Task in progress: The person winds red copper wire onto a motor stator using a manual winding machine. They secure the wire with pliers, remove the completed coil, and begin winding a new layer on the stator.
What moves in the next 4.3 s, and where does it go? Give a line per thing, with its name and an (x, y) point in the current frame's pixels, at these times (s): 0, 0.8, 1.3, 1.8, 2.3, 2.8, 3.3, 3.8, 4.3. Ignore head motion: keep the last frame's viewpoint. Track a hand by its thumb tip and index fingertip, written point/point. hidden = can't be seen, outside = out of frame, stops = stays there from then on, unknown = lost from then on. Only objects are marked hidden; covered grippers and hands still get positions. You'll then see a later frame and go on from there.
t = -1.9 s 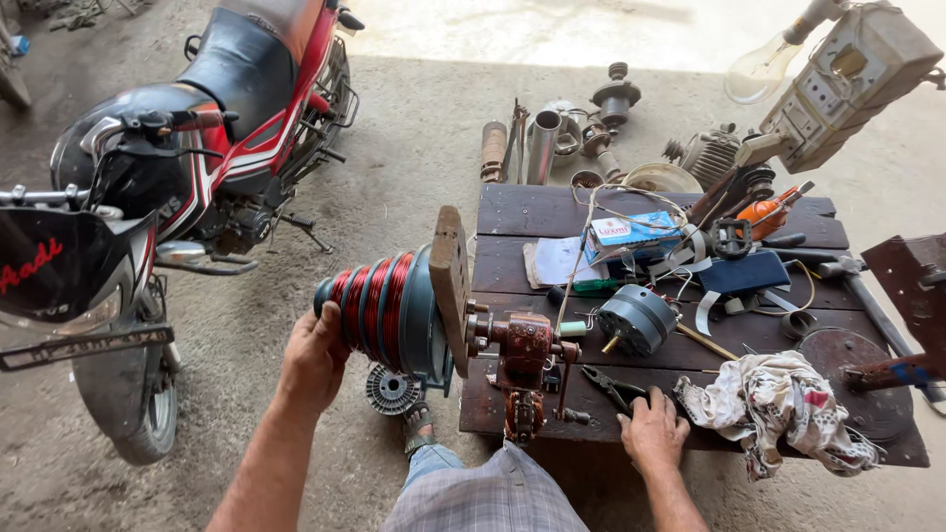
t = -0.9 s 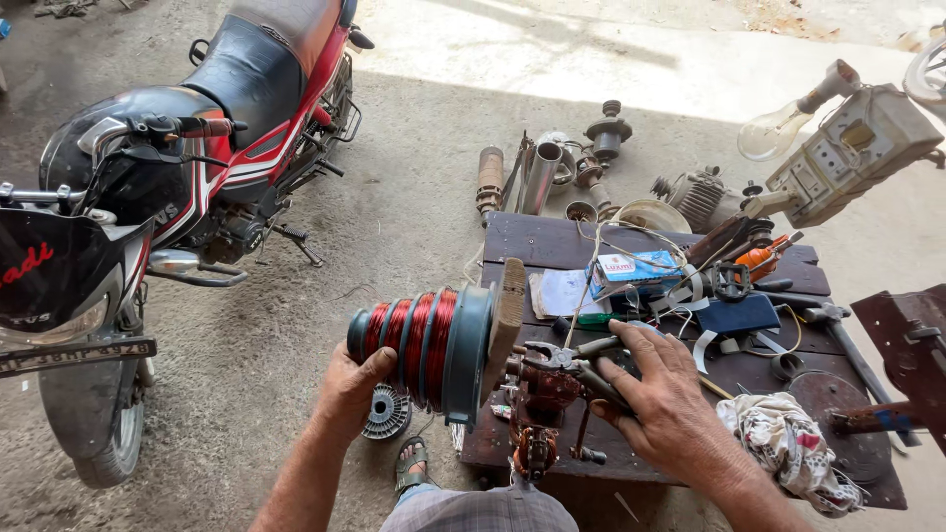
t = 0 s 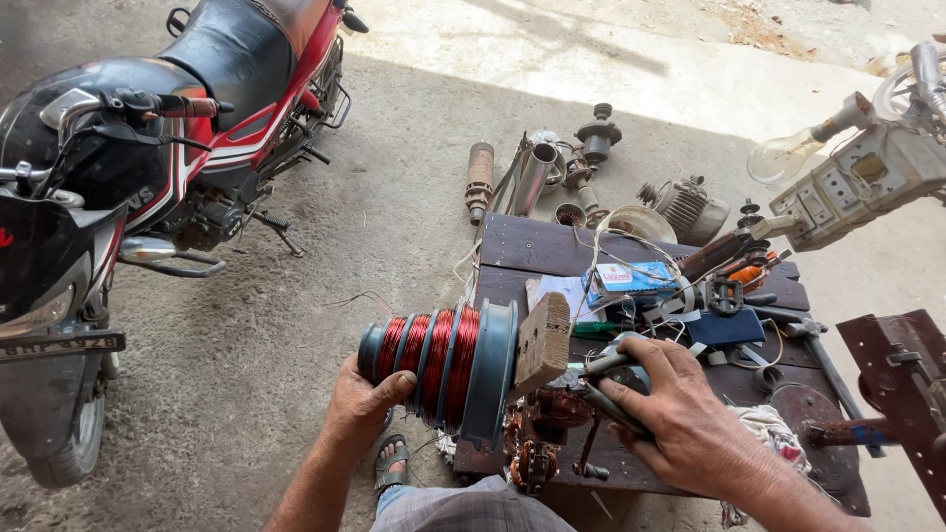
right hand: (629, 436)/(592, 375) (623, 425)/(603, 389) (632, 421)/(611, 384) (641, 449)/(607, 419) (619, 424)/(608, 398) (639, 430)/(604, 382) (616, 384)/(623, 375) (646, 412)/(619, 382) (638, 426)/(604, 393)

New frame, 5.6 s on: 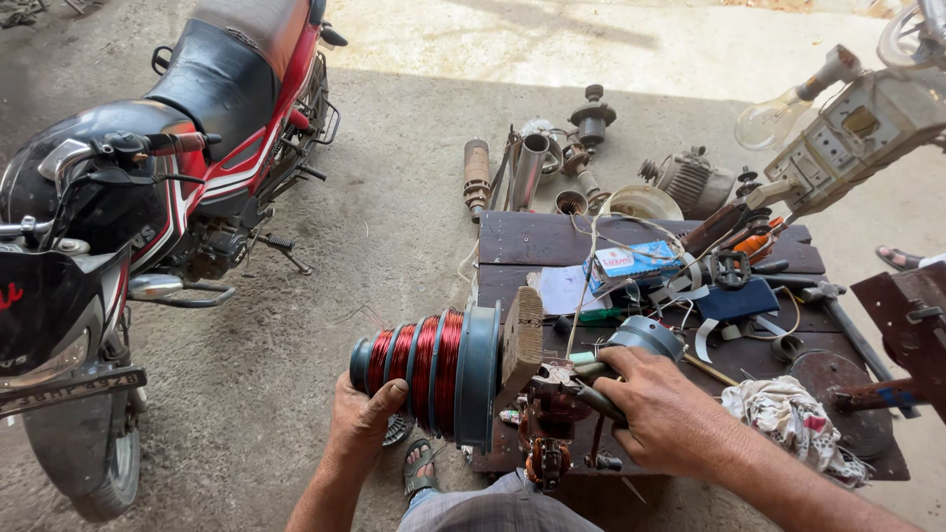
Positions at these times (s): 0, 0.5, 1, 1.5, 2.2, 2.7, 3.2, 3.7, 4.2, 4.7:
right hand: (624, 427)/(594, 389) (634, 416)/(605, 374) (642, 428)/(594, 380) (635, 414)/(607, 380) (625, 421)/(597, 378) (607, 416)/(594, 373) (622, 417)/(588, 387) (636, 419)/(613, 395) (629, 428)/(602, 404) (647, 420)/(616, 389)

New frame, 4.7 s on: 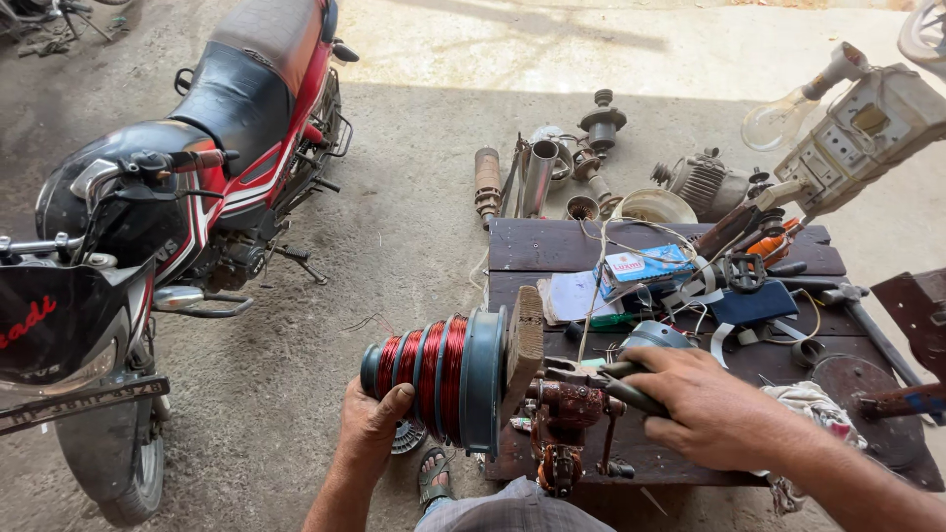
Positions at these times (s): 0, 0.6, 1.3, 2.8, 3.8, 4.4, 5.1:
dark-handled pliers: (599, 378) (585, 385) (591, 377) (641, 428) (664, 430) stops
left hand: (408, 388)/(414, 368) (409, 388)/(415, 370) (408, 389)/(417, 371) (404, 388)/(406, 357) (406, 394)/(416, 371) (405, 398)/(414, 369) (381, 381)/(401, 367)
right hand: (654, 425)/(623, 394) (630, 425)/(601, 399) (631, 436)/(606, 377) (650, 451)/(665, 424) (536, 367)/(534, 366) (552, 386)/(551, 361) (532, 399)/(537, 349)

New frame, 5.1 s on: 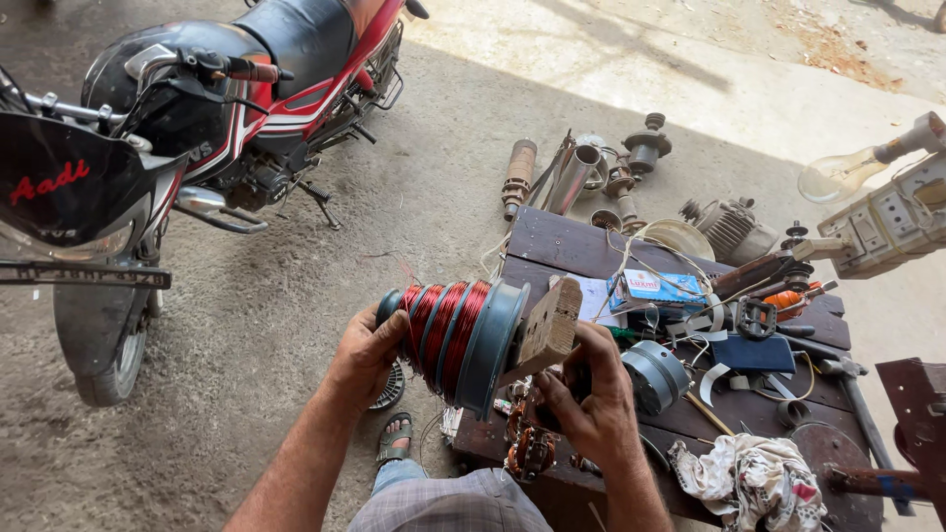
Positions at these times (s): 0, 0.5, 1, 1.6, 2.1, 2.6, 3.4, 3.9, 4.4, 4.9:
red copper wire coil: (443, 332) (436, 328) (429, 321) (422, 323) (415, 336) (432, 328) (432, 317) (435, 322) (438, 319) (422, 316)
left hand: (398, 317)/(417, 312) (392, 313)/(403, 303) (390, 318)/(410, 293) (372, 294)/(383, 256) (431, 297)/(448, 280) (438, 285)/(483, 274) (413, 269)/(491, 277) (436, 274)/(476, 290) (408, 271)/(473, 305) (391, 279)/(445, 301)
right hand: (542, 370)/(558, 326) (544, 367)/(544, 340) (571, 376)/(583, 364) (441, 446)/(454, 436) (407, 462)/(454, 434) (417, 407)/(442, 406) (381, 349)/(448, 363) (388, 345)/(452, 349) (400, 349)/(432, 352) (382, 345)/(420, 348)

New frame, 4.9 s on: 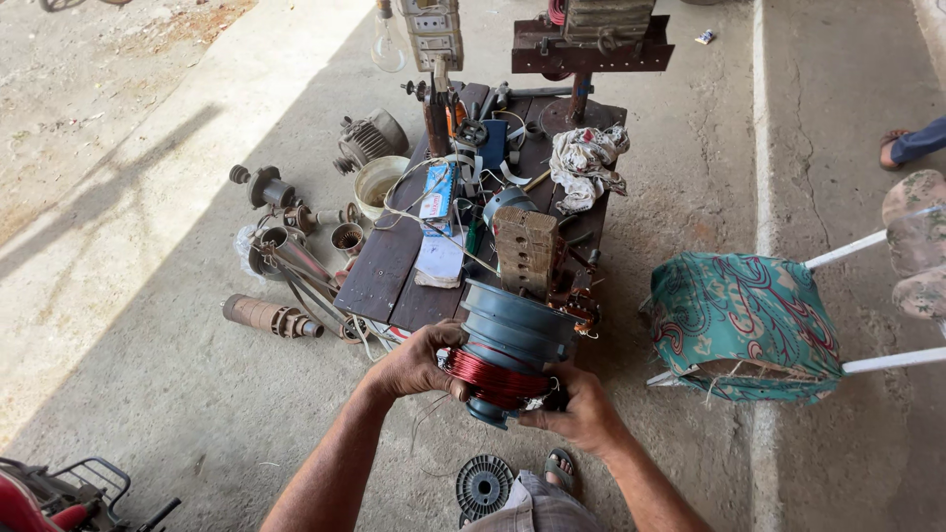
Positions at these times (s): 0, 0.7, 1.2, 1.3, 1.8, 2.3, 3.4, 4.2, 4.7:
red copper wire coil: (497, 377) (489, 401) (492, 422) (487, 429) (482, 459) (505, 473) (825, 484) (818, 278) (816, 200)
left hand: (465, 404)/(481, 355) (458, 428)/(468, 373) (459, 452)/(461, 409) (464, 457)/(458, 415) (473, 493)/(473, 430) (470, 460)/(479, 428) (788, 458)/(773, 434) (802, 248)/(801, 243) (815, 172)/(798, 169)
right hand: (523, 419)/(524, 382) (522, 410)/(523, 396) (524, 423)/(526, 408) (520, 431)/(522, 412) (511, 458)/(511, 436) (565, 484)/(586, 414) (880, 507)/(868, 462) (830, 299)/(852, 269) (823, 200)/(818, 198)

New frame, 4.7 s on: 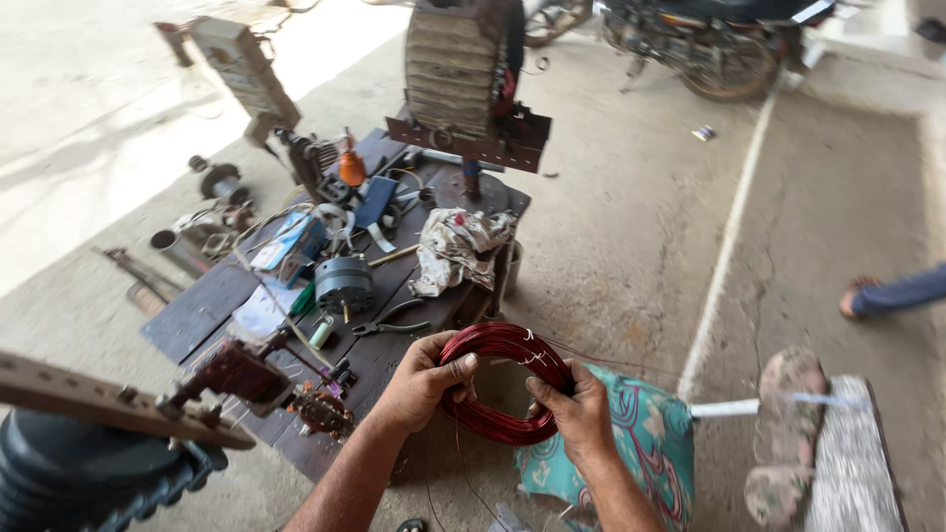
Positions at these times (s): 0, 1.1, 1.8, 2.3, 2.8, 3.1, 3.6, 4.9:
red copper wire coil: (506, 383) (556, 258) (631, 151) (603, 92) (558, 87) (559, 116) (555, 144) hidden
motor stator in finned housing: (461, 66) (461, 66) (479, 30) (469, 39) (466, 43) (467, 41) (470, 37) hidden
left hand: (476, 357)/(485, 343) (506, 224)/(507, 176) (521, 71)/outside (512, 65)/outside (511, 66)/outside (510, 64)/outside (507, 89)/(471, 6) outside
right hand: (531, 381)/(539, 375) (577, 264)/(570, 260) (638, 156)/(636, 162) (607, 94)/(610, 98) (562, 86)/(563, 84) (557, 111)/(556, 107) (548, 153)/(563, 149) (194, 391)/(184, 378)

